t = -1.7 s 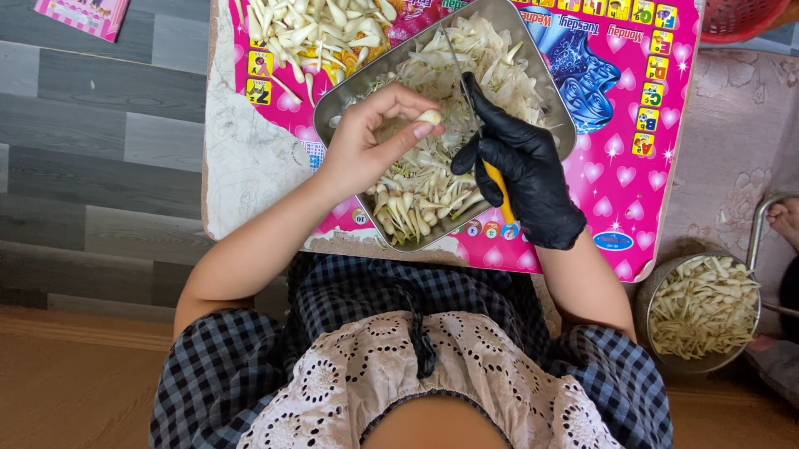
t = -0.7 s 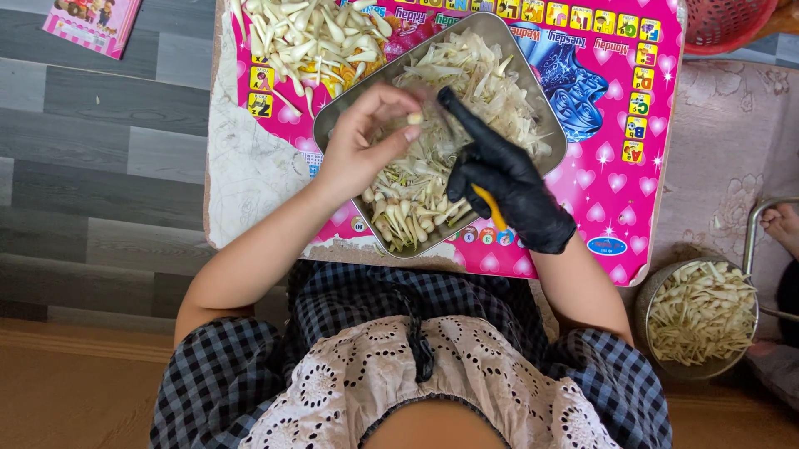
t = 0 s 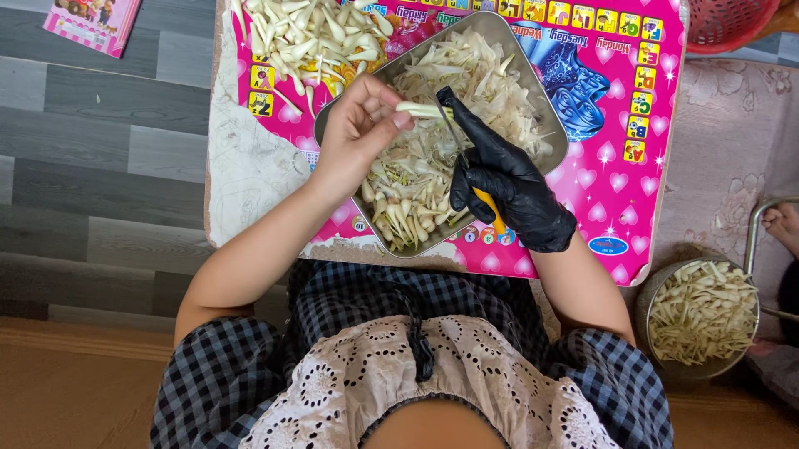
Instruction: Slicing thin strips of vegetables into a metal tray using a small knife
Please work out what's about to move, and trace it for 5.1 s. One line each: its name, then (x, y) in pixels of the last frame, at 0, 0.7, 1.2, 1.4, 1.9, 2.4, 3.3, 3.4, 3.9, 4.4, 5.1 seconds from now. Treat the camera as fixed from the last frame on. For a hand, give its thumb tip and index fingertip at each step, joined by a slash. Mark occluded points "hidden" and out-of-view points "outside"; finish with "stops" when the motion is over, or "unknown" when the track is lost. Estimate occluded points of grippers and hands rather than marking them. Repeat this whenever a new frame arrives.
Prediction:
small knife with yellow handle: (459, 148) (445, 165) (448, 146) (462, 143) (454, 152) (446, 158) (468, 137) (469, 139) (474, 139) (492, 133) (448, 157)
small white scallion bulb: (421, 111) (417, 143) (428, 164) (418, 143) (416, 127) (414, 133) (432, 114) (434, 113) (437, 108) (462, 93) hidden
small white scallion bulb: hidden hidden hidden hidden hidden hidden hidden hidden (396, 103) (385, 124) (342, 59)
left hand: (408, 116)/(398, 107) (421, 143)/(425, 161) (437, 163)/(449, 164) (434, 146)/(447, 142) (425, 135)/(414, 128) (427, 135)/(411, 134) (417, 124)/(410, 118) (414, 120)/(403, 111) (402, 107)/(394, 96) (386, 121)/(397, 105) (347, 62)/(352, 54)
right hand: (469, 174)/(452, 100) (448, 186)/(436, 131) (446, 172)/(442, 131) (460, 157)/(454, 110) (459, 168)/(436, 101) (452, 171)/(430, 116) (472, 156)/(456, 96) (473, 154)/(457, 96) (476, 152)/(455, 96) (496, 149)/(479, 83) (447, 175)/(446, 102)

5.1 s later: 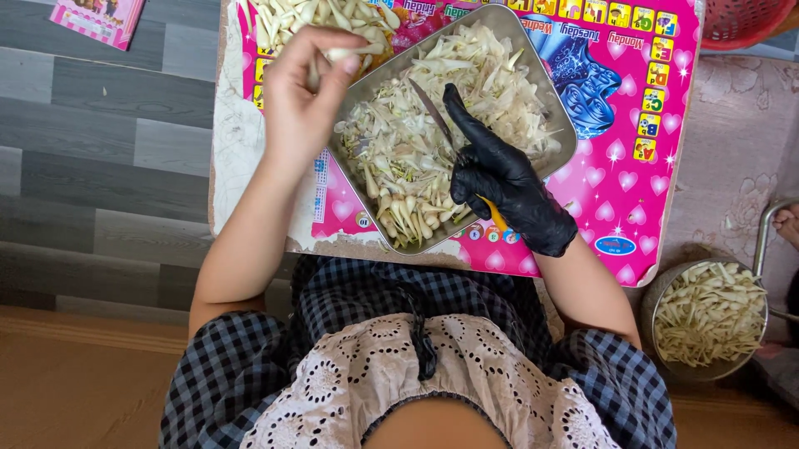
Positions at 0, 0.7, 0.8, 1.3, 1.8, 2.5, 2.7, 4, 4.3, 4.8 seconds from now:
small knife with yellow handle: (456, 153) (452, 155) (452, 154) (455, 152) (447, 165) (448, 158) (448, 154) (476, 131) (456, 153) (455, 152)
left hand: (354, 55)/(359, 46) (291, 21)/(266, 6) (296, 23)/(281, 8) (326, 87)/(352, 7) (431, 122)/(429, 59) (432, 130)/(422, 60) (431, 126)/(420, 60) (431, 125)/(423, 121) (433, 130)/(423, 123) (435, 140)/(434, 135)
right hand: (455, 172)/(454, 97) (451, 171)/(444, 108) (450, 175)/(442, 111) (457, 167)/(445, 101) (449, 178)/(445, 108) (456, 170)/(438, 113) (453, 166)/(439, 112) (474, 148)/(461, 102) (458, 167)/(445, 114) (458, 169)/(446, 118)

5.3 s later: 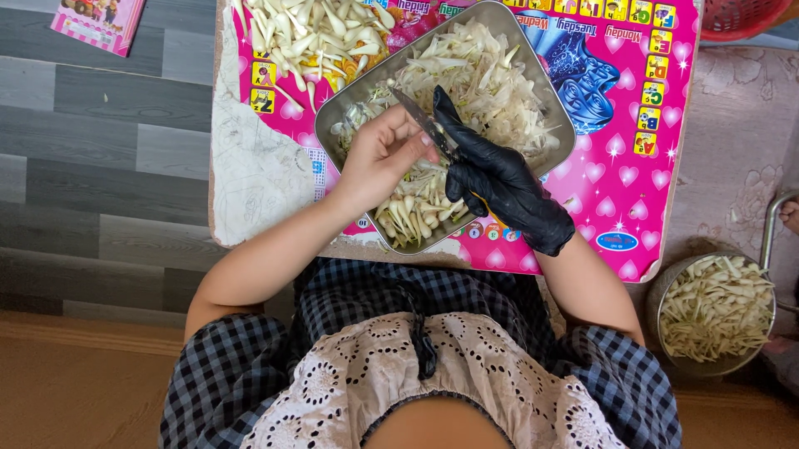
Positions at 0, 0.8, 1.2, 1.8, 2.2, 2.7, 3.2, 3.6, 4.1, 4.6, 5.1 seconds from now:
small knife with yellow handle: (449, 156) (464, 131) (481, 121) (480, 124) (483, 140) (487, 121) (488, 125) (485, 124) (480, 128) (477, 128) (466, 146)
small white scallion bulb: (426, 140) (441, 146) hidden hidden hidden hidden hidden hidden hidden hidden hidden
small white scallion bulb: hidden hidden hidden hidden hidden hidden hidden (425, 184) (428, 167) (428, 141) (437, 140)
left hand: (431, 136)/(435, 138) (441, 152)/(453, 128) (353, 52)/(369, 51) outside/(263, 3) (310, 9)/(308, 0) (419, 207)/(413, 204) (398, 214)/(405, 205) (422, 190)/(431, 180) (429, 175)/(444, 169) (421, 149)/(444, 128) (429, 149)/(437, 129)
right hand: (443, 165)/(437, 106) (458, 149)/(462, 108) (479, 128)/(500, 58) (475, 133)/(482, 70) (465, 152)/(466, 91) (480, 129)/(459, 114) (481, 122)/(458, 118) (472, 123)/(452, 138) (470, 128)/(453, 140) (470, 132)/(453, 131) (444, 174)/(443, 134)

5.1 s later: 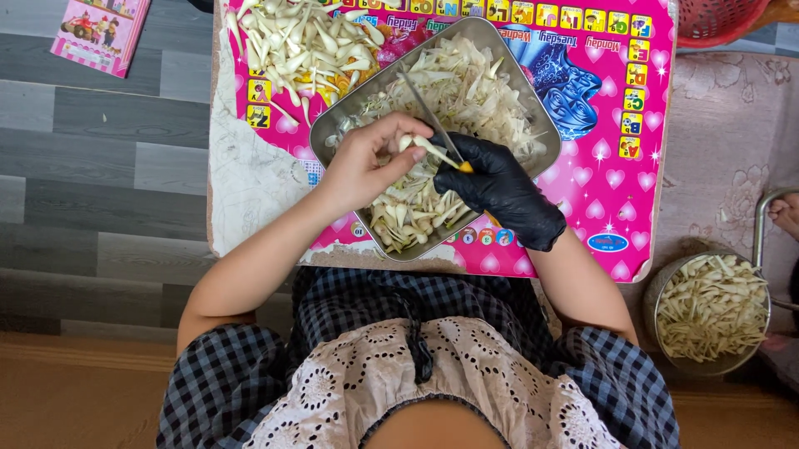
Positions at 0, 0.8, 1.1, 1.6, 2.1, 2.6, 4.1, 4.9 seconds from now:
small knife with yellow handle: (456, 152) (467, 146) (452, 149) (443, 160) (438, 168) (440, 167) (445, 151) (440, 169)
small white scallion bulb: (427, 147) (430, 149) (413, 132) (408, 145) (411, 141) (415, 134) (424, 140) (417, 139)
left hand: (420, 156)/(427, 137) (426, 135)/(435, 133) (401, 113)/(410, 113) (415, 132)/(419, 120) (413, 143)/(412, 125) (407, 135)/(417, 125) (419, 146)/(423, 137) (412, 142)/(420, 126)
right hand: (435, 180)/(433, 141) (442, 169)/(441, 160) (457, 154)/(436, 146) (446, 175)/(439, 115) (438, 182)/(426, 130) (432, 184)/(426, 128) (439, 158)/(428, 137) (437, 179)/(429, 133)

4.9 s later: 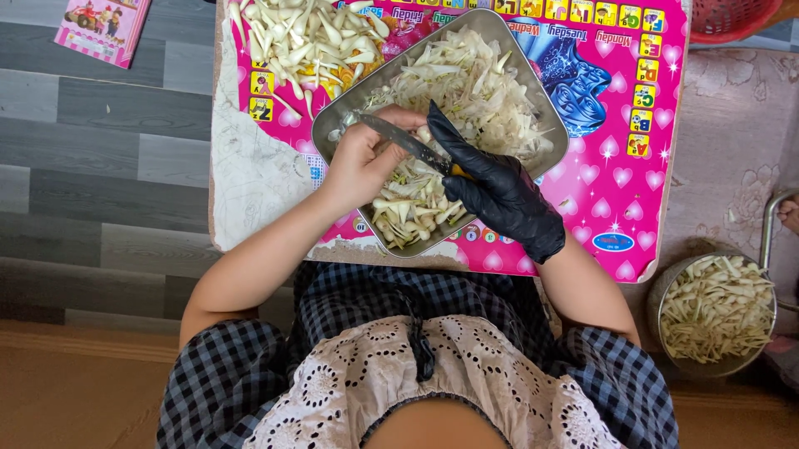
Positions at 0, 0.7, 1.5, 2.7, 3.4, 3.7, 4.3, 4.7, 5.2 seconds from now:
small knife with yellow handle: (446, 166) (447, 168) (442, 162) (448, 168) (446, 165) (459, 152) (454, 157) (443, 166) (438, 168)
small white scallion bulb: (422, 135) (422, 141) hidden (414, 129) (421, 138) (425, 142) (411, 127) (412, 150) (408, 162)
left hand: (417, 138)/(425, 121) (414, 146)/(427, 135) (416, 155)/(422, 151) (416, 139)/(415, 117) (413, 142)/(410, 143) (426, 149)/(427, 132) (412, 143)/(403, 125) (424, 156)/(427, 145) (425, 165)/(427, 167)
right hand: (442, 176)/(435, 129) (441, 182)/(436, 140) (436, 180)/(438, 149) (459, 161)/(450, 118) (443, 179)/(433, 135) (463, 156)/(450, 112) (466, 178)/(452, 94) (451, 181)/(434, 136) (441, 186)/(427, 145)

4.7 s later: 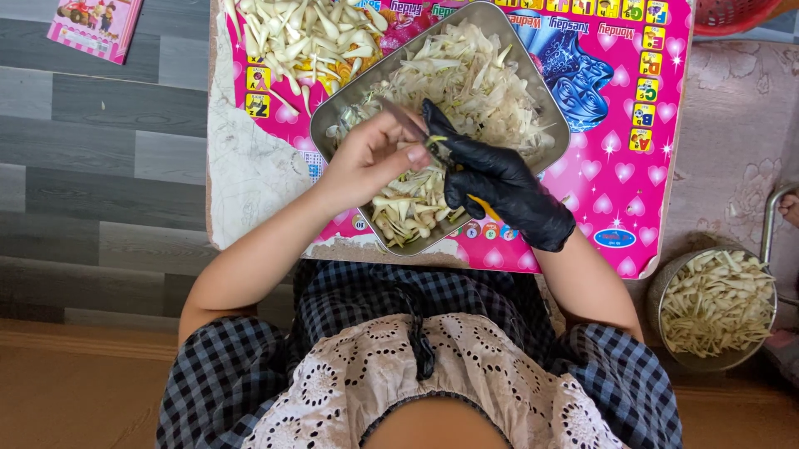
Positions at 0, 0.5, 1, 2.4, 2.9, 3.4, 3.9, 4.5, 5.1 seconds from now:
small knife with yellow handle: (443, 161) (437, 163) (465, 119) (440, 159) (438, 160) (453, 135) (443, 150) (438, 164) (436, 156)
small white scallion bulb: hidden hidden hidden (401, 143) (397, 154) (398, 124) (391, 132) (385, 139) (387, 146)
left hand: (423, 150)/(427, 139) (425, 160)/(426, 161) (363, 123)/(397, 124) (410, 154)/(405, 161) (420, 165)/(421, 171) (403, 120)/(399, 117) (406, 126)/(393, 125) (408, 134)/(415, 119) (413, 140)/(421, 136)
right hand: (451, 177)/(434, 130) (440, 182)/(427, 139) (467, 139)/(472, 74) (448, 184)/(429, 128) (443, 180)/(433, 137) (458, 149)/(443, 93) (447, 169)/(434, 98) (434, 182)/(424, 123) (431, 181)/(425, 129)

